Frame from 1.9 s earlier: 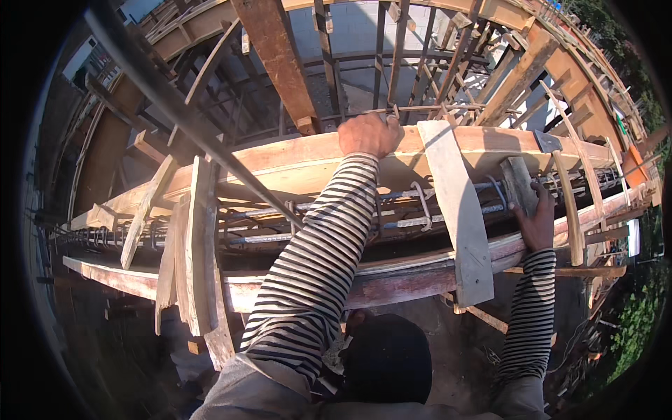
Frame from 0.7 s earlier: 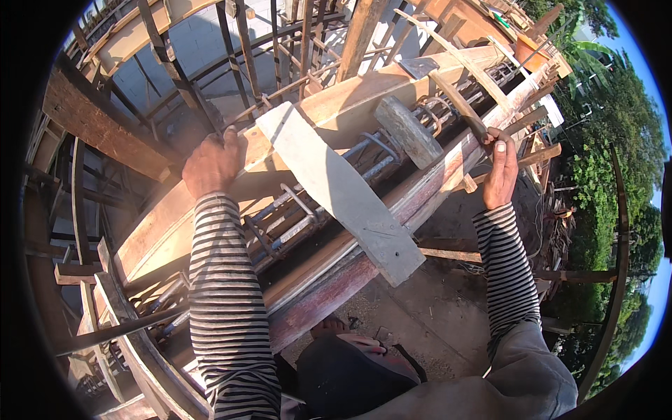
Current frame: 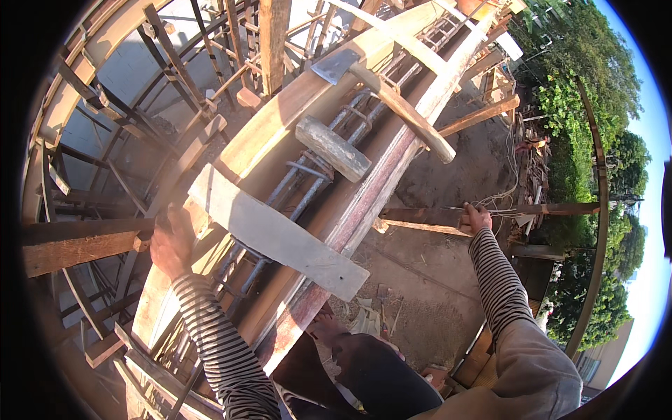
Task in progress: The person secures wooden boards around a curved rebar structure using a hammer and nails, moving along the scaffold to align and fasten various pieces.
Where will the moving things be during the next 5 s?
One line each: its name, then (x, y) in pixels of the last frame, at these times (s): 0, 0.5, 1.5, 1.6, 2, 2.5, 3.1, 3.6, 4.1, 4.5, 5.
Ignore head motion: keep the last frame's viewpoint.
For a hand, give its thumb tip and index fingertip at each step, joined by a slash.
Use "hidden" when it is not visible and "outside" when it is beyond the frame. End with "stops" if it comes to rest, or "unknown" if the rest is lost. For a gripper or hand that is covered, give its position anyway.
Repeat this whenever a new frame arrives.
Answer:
orange plastic bucket: (475, 6) (475, 6) (475, 6) (475, 6) (475, 6) (481, 2) (488, 7) (457, 10) (434, 13) (419, 14) (449, 18)
left hand: (174, 207)/(166, 214) (153, 229)/(160, 232) (476, 52)/(471, 61) (468, 47)/(461, 51) (466, 39)/(464, 38) (473, 5)/outside (483, 7)/(478, 1) (457, 20)/(452, 17) (452, 14)/(447, 16) (436, 21)/(430, 24) (459, 0)/(456, 2)
right hand: (467, 208)/(474, 209) (465, 209)/(466, 214) (451, 222)/(453, 226) (448, 223)/(450, 226) (441, 235)/(445, 236) (440, 230)/(437, 234) (434, 239)/(436, 240) (432, 237)/(433, 238) (429, 234)/(427, 238) (436, 231)/(435, 235) (437, 234)/(438, 236)

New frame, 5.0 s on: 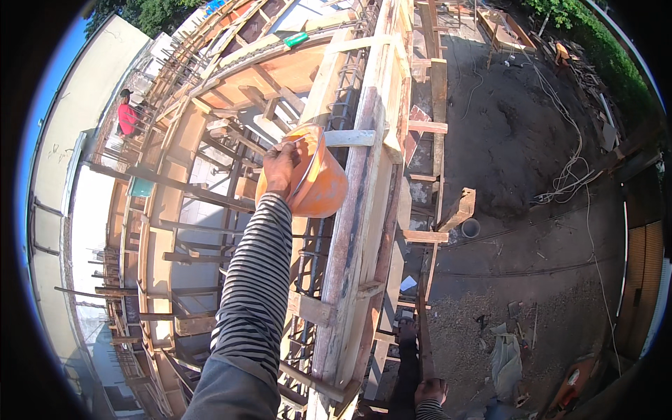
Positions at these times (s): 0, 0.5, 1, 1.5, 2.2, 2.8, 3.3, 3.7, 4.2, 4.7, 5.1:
hatchet with wooden handle: (301, 377) (301, 377) (301, 377) (301, 377) (301, 377) (301, 377) (301, 377) (299, 350) (299, 347) (299, 345) (279, 377)
orange plastic bucket: (308, 176) (297, 192) stops
small steel nails: hidden (321, 302) hidden hidden hidden (247, 411) (250, 399) (248, 413) (257, 408) stops
left hand: (292, 143)/(293, 145) (315, 305)/(319, 299) outside (258, 419)/(257, 417) (250, 407)/(254, 405) (249, 412)/(256, 411) (252, 402)/(256, 400) (250, 415)/(251, 409) (260, 410)/(262, 407) stops
right hand: (423, 385)/(430, 382) (429, 379)/(436, 376) (447, 369)/(453, 365) (446, 366)/(449, 362) (446, 364)/(456, 357) (448, 360)/(455, 353) (349, 395)/(358, 387) (310, 361)/(307, 350) (311, 361)/(311, 350) (313, 359)/(311, 347) (292, 395)/(301, 385)

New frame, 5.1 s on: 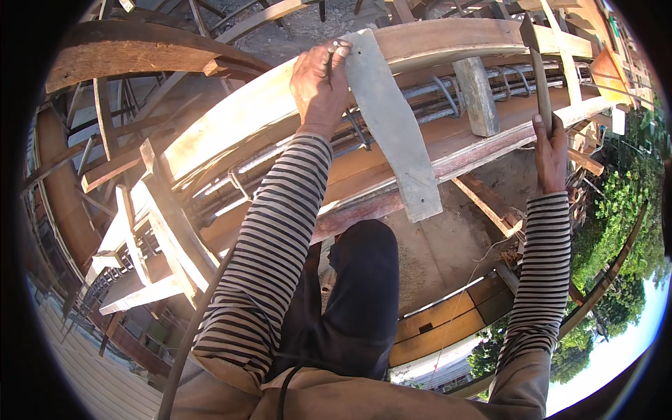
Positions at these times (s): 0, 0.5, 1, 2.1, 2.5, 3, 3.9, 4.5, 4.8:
hatchet with wooden handle: (542, 86) (434, 121) (435, 130) (450, 212) (440, 224) (439, 219) (432, 196) (416, 125) (389, 110)
small steel nails: (337, 45) (342, 46) (343, 46) (334, 47) (336, 47) (344, 50) (347, 52) (362, 63) (359, 67)
left hand: (346, 51)/(343, 49) (350, 54)/(346, 50) (349, 54)/(345, 49) (342, 53)/(338, 49) (344, 53)/(343, 50) (349, 56)/(349, 53) (354, 58)/(352, 55) (360, 70)/(356, 59) (358, 72)/(355, 59)
right hand: (536, 116)/(539, 118) (438, 172)/(433, 163) (436, 176)/(432, 167) (431, 244)/(432, 242) (422, 256)/(425, 250) (421, 254)/(426, 245) (419, 236)/(427, 220) (414, 191)/(434, 158) (397, 172)/(421, 131)

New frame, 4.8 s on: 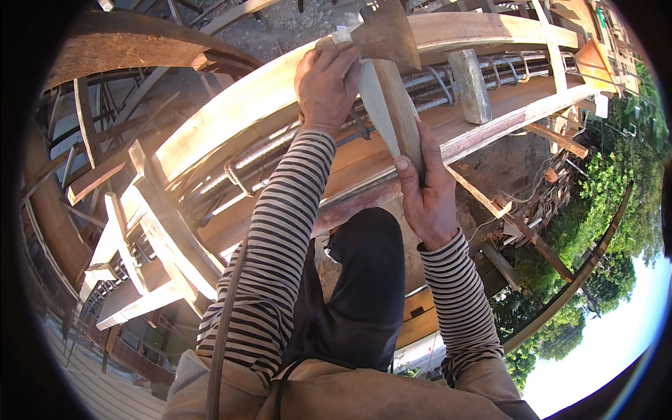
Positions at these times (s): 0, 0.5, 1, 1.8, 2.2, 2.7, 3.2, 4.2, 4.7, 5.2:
hatchet with wooden handle: (397, 101) (397, 102) (405, 100) (528, 176) (508, 178) (517, 176) stops
left hand: (357, 62)/(355, 50) (356, 65)/(356, 53) (358, 62)/(356, 47) (313, 33)/(297, 32) (314, 26)/(289, 39) (310, 22)/(286, 33) (307, 25)/(285, 38) (299, 26)/(273, 43) (306, 23)/(280, 47) (303, 25)/(281, 44)
right hand: (403, 161)/(424, 121) (404, 158)/(423, 122) (415, 157)/(430, 127) (513, 192)/(527, 198) (495, 193)/(507, 202) (503, 192)/(512, 200) stops

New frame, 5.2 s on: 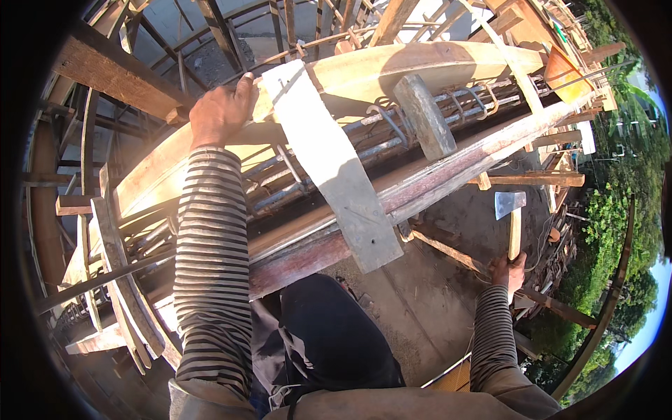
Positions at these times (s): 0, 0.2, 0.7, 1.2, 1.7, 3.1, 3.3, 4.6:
hatchet with wooden handle: (514, 231) (516, 234) (514, 230) (511, 227) (509, 226) (516, 228) (515, 228) (366, 89)
left hand: (249, 77)/(237, 101) (253, 88)/(243, 91) (254, 75)/(241, 87) (257, 76)/(238, 89) (246, 76)/(238, 76) (273, 72)/(242, 101) (279, 75)/(245, 101) (277, 68)/(249, 98)
right hand: (504, 255)/(512, 260) (506, 256)/(513, 262) (503, 251)/(512, 258) (503, 252)/(514, 252) (502, 250)/(513, 248) (506, 253)/(514, 254) (506, 251)/(514, 253) (388, 133)/(390, 103)

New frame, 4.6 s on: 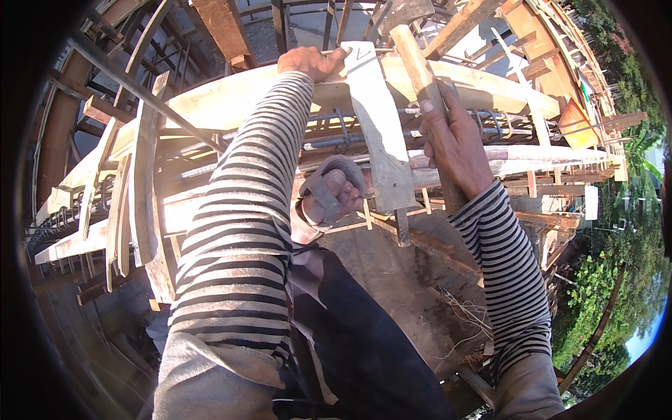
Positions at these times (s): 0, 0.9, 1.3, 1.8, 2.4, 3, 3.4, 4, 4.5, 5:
short grey wooden block: (456, 109) (456, 109) (456, 109) (456, 109) (456, 109) (456, 109) (456, 109) (450, 104) (458, 98) (319, 187)
hatchet with wooden handle: (420, 76) (407, 67) (396, 68) (413, 72) (390, 81) (517, 131) (508, 136) (494, 144) (499, 146) (495, 138)
left hand: (347, 50)/(311, 68) (347, 50)/(316, 65) (345, 48)/(311, 63) (351, 53)/(318, 65) (342, 53)/(313, 67) (344, 60)/(310, 79) (344, 64)/(310, 86) (455, 122)/(421, 105) (465, 111)/(434, 101) (338, 217)/(307, 180)
right hand: (430, 105)/(432, 92) (411, 93)/(417, 75) (405, 87)/(412, 73) (412, 102)/(421, 99) (405, 104)/(418, 113) (500, 155)/(510, 157) (490, 153)/(504, 152) (486, 161)/(499, 155) (487, 162)/(503, 158) (486, 158)/(499, 154)

